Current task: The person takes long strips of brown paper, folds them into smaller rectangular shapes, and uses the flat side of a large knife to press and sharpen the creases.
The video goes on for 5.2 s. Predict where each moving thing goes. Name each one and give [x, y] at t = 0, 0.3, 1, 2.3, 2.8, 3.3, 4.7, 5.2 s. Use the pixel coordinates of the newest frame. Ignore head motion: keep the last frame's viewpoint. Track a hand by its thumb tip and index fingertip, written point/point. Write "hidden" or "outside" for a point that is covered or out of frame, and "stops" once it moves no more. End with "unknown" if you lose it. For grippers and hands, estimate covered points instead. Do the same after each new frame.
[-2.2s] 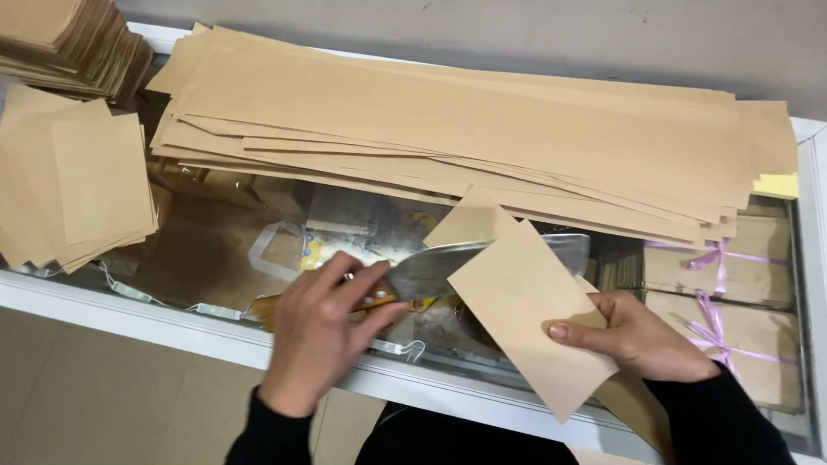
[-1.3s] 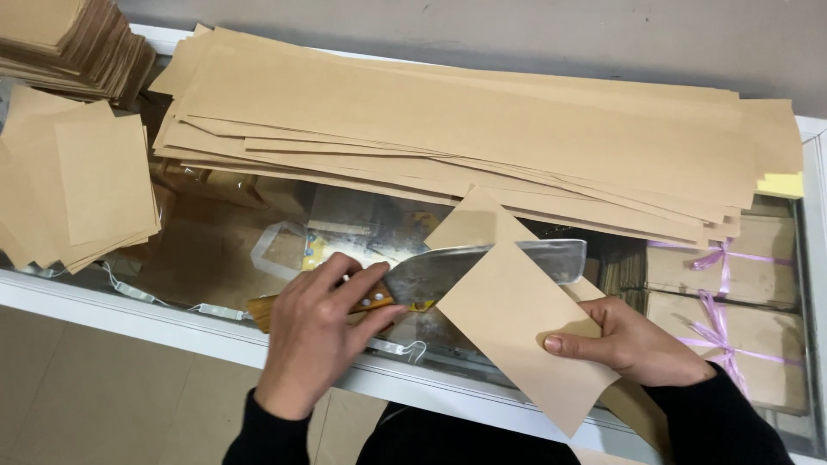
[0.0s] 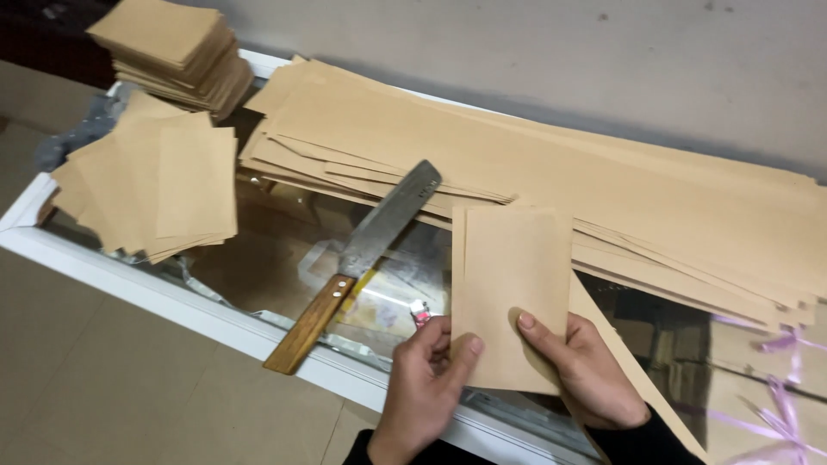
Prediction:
small folded brown paper: [512, 297] [305, 222] [177, 187] stops
shorter brown paper strip: [618, 355] [549, 301] [557, 306] [493, 307] [545, 342] [547, 342] stops
left hand: [479, 341]/[479, 343] [269, 263]/[267, 255] [289, 274]/[274, 246] [406, 275]/[405, 309] [567, 390]/[582, 337] [588, 399]/[585, 339] [506, 347]/[512, 299] [507, 348]/[513, 299]
right hand: [521, 319]/[497, 320] [546, 330]/[565, 298] [547, 348]/[604, 281] [635, 360]/[656, 385] [615, 346]/[602, 356] [609, 352]/[617, 366] [617, 358]/[622, 371] [614, 355]/[624, 369]

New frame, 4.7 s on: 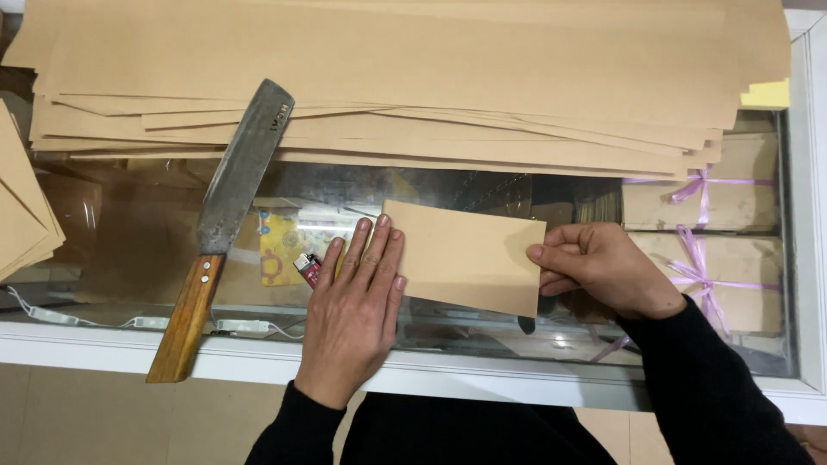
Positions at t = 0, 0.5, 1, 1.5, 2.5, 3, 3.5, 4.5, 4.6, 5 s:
red lighter: [311, 271] [311, 271] [311, 271] [311, 271] [381, 230] [379, 198] [379, 276] [330, 284] [332, 288] [319, 308]
shorter brown paper strip: [460, 258] [462, 258] [475, 265] [471, 262] [471, 262] [469, 261] [473, 259] [479, 265] [477, 264] [448, 274]
left hand: [402, 283]/[398, 228] [403, 283]/[399, 228] [431, 300]/[422, 242] [344, 291]/[305, 258] [384, 237]/[385, 222] [386, 207]/[388, 196] [383, 282]/[385, 273] [331, 280]/[309, 245] [333, 283]/[313, 247] [368, 265]/[369, 292]
right hand: [530, 252]/[538, 263] [528, 250]/[539, 261] [538, 235]/[551, 228] [428, 282]/[419, 246] [414, 307]/[404, 257] [413, 309]/[406, 259] [412, 305]/[406, 255] [511, 263]/[523, 242] [513, 260]/[519, 257] [489, 286]/[475, 274]

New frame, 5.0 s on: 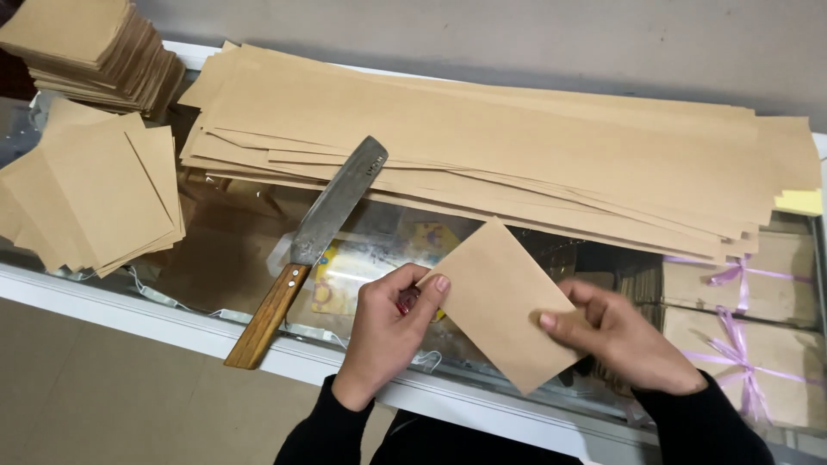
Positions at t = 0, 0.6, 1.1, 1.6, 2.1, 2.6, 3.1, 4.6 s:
large knife with wooden handle: [309, 245] [309, 245] [343, 251] [397, 269] [403, 270] [465, 268] [435, 277] [452, 290]
shorter brown paper strip: [507, 304] [558, 278] [575, 271] [596, 272] [586, 277] [543, 297] [570, 295] [559, 322]
left hand: [444, 281]/[439, 306] [315, 278]/[273, 249] [344, 295]/[313, 261] [380, 305]/[358, 273] [385, 305]/[363, 276] [457, 294]/[434, 263] [412, 311]/[391, 274] [433, 321]/[416, 280]
right hand: [541, 322]/[527, 311] [572, 292]/[558, 297] [589, 283]/[576, 291] [610, 284]/[592, 287] [602, 289]/[588, 292] [555, 314]/[551, 328] [583, 311]/[571, 319] [577, 337]/[572, 347]

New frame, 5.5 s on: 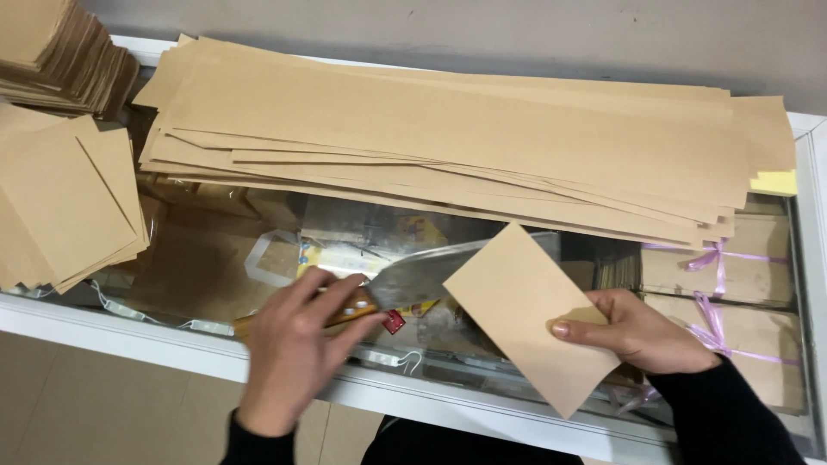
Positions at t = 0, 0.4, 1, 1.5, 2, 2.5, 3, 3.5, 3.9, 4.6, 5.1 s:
large knife with wooden handle: [401, 284] [418, 285] [377, 272] [295, 252] [293, 257] [293, 257] [293, 257] [292, 265] [254, 264] stops
shorter brown paper strip: [534, 318] [527, 322] [524, 338] [518, 285] [491, 259] [233, 202] [84, 214] stops
long brown paper strip: [446, 125] [446, 125] [446, 125] [446, 125] [446, 125] [446, 125] [446, 125] [446, 125] [448, 132] [448, 121] [480, 239]
left hand: [382, 321]/[363, 280] [404, 318]/[383, 279] [358, 306]/[334, 272] [299, 287]/[263, 267] [414, 311]/[384, 265] [157, 267]/[157, 258] [37, 254]/outside [276, 313]/[263, 267] [240, 314]/[226, 275] [342, 287]/[339, 251] [264, 220]/[281, 228]
right hand: [552, 329]/[555, 341] [546, 336]/[537, 339] [544, 348]/[540, 356] [533, 303]/[518, 316] [495, 288]/[478, 293] [465, 282]/[442, 271] [459, 250]/[438, 238] [441, 169]/[452, 138] [433, 158]/[442, 148] [455, 163]/[469, 163] [447, 283]/[448, 261]

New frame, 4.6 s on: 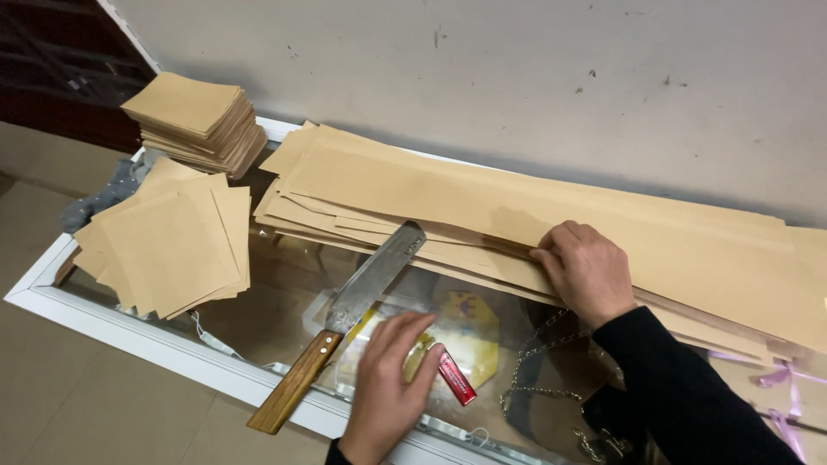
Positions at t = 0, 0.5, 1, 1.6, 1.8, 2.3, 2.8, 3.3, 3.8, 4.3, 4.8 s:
long brown paper strip: [523, 213] [555, 323] [495, 311] [460, 317] [535, 342] [540, 361] [541, 366] [540, 366] [538, 365] [546, 368] [636, 411]
left hand: [440, 349]/[435, 316] [372, 279]/[382, 288] [363, 268]/[359, 279] [451, 328]/[464, 298] [564, 381]/[599, 339] [618, 440]/[623, 379] [620, 442]/[627, 384] [619, 442]/[629, 385] [617, 441]/[628, 384] [614, 432]/[619, 376] [568, 407]/[565, 353]
right hand: [536, 251]/[549, 253] [534, 360]/[536, 339] [792, 381]/outside [726, 404]/[720, 414] [699, 404]/[696, 419] [705, 402]/[690, 423] [692, 413]/[717, 441] [696, 415]/[709, 434] [696, 414]/[707, 432] [697, 416]/[716, 440] [799, 460]/outside

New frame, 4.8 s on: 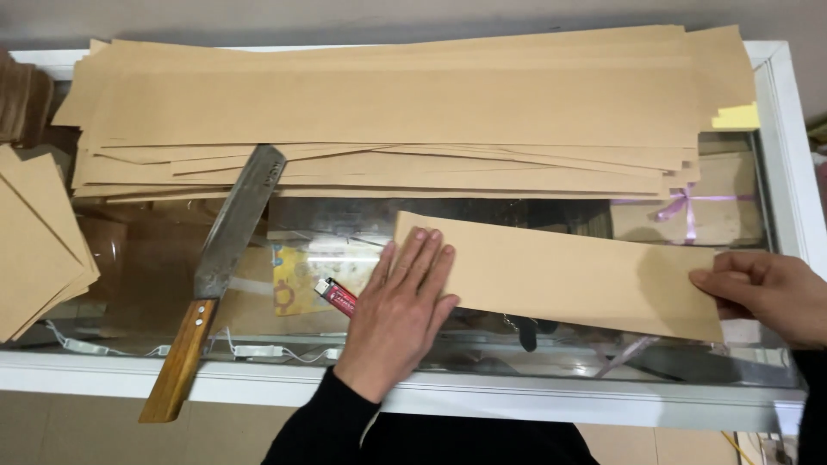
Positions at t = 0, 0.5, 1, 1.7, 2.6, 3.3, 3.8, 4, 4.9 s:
red lighter: [336, 296] [336, 296] [336, 296] [343, 277] [380, 222] [380, 230] [371, 292] [344, 300] hidden
long brown paper strip: [549, 274] [554, 272] [544, 275] [544, 272] [544, 268] [541, 268] [545, 272] [544, 271] [538, 310]
left hand: [462, 300]/[454, 246] [418, 300]/[414, 240] [421, 304]/[419, 245] [349, 288]/[318, 239] [383, 232]/[390, 210] [378, 240]/[383, 219] [366, 303]/[374, 283] [351, 312]/[339, 267] [405, 260]/[373, 240]
right hand: [693, 275]/[715, 291] [696, 273]/[721, 292] [469, 271]/[460, 245] [404, 294]/[401, 260] [405, 297]/[396, 260] [402, 306]/[402, 249] [400, 311]/[407, 252] [457, 281]/[469, 216] [451, 299]/[490, 228]

